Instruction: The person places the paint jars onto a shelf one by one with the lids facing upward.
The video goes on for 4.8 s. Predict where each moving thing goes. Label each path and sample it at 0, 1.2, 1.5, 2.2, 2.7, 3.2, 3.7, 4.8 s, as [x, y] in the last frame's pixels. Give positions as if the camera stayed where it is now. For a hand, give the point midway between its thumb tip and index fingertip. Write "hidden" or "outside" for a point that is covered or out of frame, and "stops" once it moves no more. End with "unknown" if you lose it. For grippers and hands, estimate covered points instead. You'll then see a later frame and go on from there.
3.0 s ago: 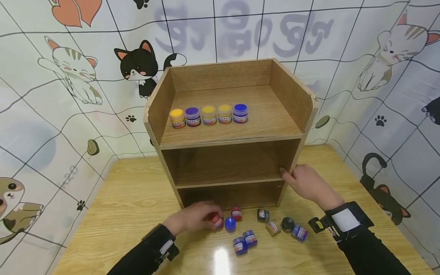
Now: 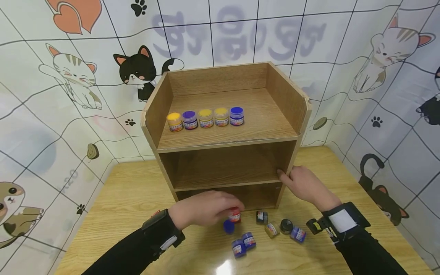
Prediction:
orange-red paint jar: [234, 215] [251, 195] [254, 185] [262, 138] [259, 116] [253, 115] [253, 115] hidden
left hand: [242, 213] [259, 194] [262, 182] [272, 135] [268, 113] [261, 112] [261, 113] [264, 122]

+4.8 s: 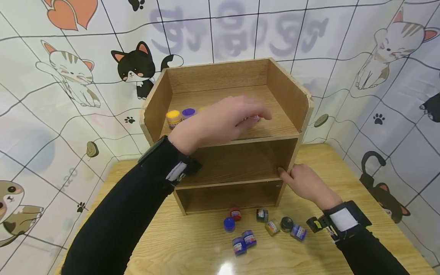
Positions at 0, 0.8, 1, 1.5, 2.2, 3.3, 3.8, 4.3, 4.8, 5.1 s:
blue paint jar: [229, 225] [229, 225] [229, 225] [229, 225] [229, 225] [229, 229] [230, 235] stops
left hand: [266, 121] [264, 178] [259, 187] [248, 207] [241, 213] [239, 219] [237, 223] [241, 221] [245, 219] [245, 218]

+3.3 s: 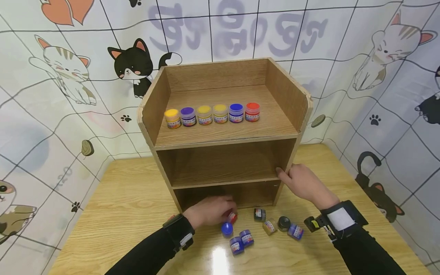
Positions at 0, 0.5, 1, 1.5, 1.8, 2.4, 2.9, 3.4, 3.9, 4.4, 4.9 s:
crimson paint jar: [232, 217] [231, 221] [233, 216] [236, 216] [236, 216] [237, 216] [237, 217] [239, 214] [244, 213] [250, 204] [260, 192]
left hand: [236, 218] [235, 223] [239, 220] [243, 219] [243, 217] [243, 216] [244, 216] [245, 212] [251, 211] [258, 201] [268, 188]

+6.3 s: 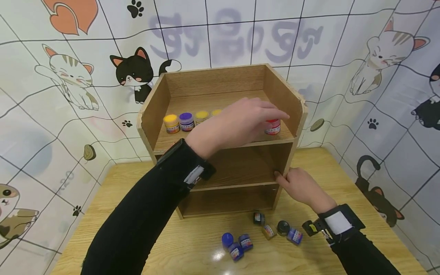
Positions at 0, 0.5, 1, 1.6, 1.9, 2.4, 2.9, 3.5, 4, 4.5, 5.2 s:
crimson paint jar: [272, 126] [268, 116] stops
blue paint jar: [228, 240] [228, 240] [228, 240] [228, 240] [228, 240] [228, 240] [228, 240] [228, 240] [228, 240] [228, 234] [225, 228]
left hand: [281, 123] [276, 113] [277, 114] [275, 110] [274, 118] [269, 156] [255, 195] [241, 223] [231, 235] [234, 235] [236, 227]

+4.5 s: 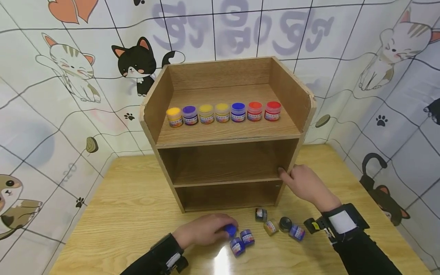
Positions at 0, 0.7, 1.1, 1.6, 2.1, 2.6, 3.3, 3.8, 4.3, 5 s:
blue paint jar: [230, 230] [228, 224] [228, 224] [229, 226] [230, 229] [228, 228] [227, 224] [229, 221] [228, 212] [220, 185]
left hand: [237, 231] [238, 223] [236, 227] [237, 228] [238, 226] [236, 227] [234, 223] [236, 222] [234, 213] [225, 185]

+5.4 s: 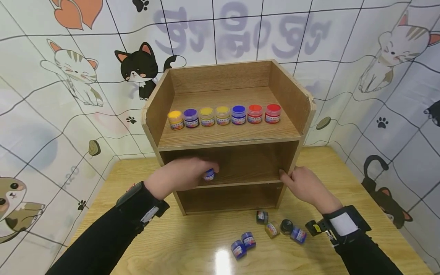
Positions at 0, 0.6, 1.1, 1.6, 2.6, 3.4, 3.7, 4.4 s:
blue paint jar: [208, 173] [193, 171] [190, 171] stops
left hand: [212, 176] [197, 171] [198, 162] [199, 163] [234, 218] [240, 248] [239, 249] [235, 251]
right hand: [282, 171] [283, 170] [283, 171] [283, 171] [286, 180] [283, 175] stops

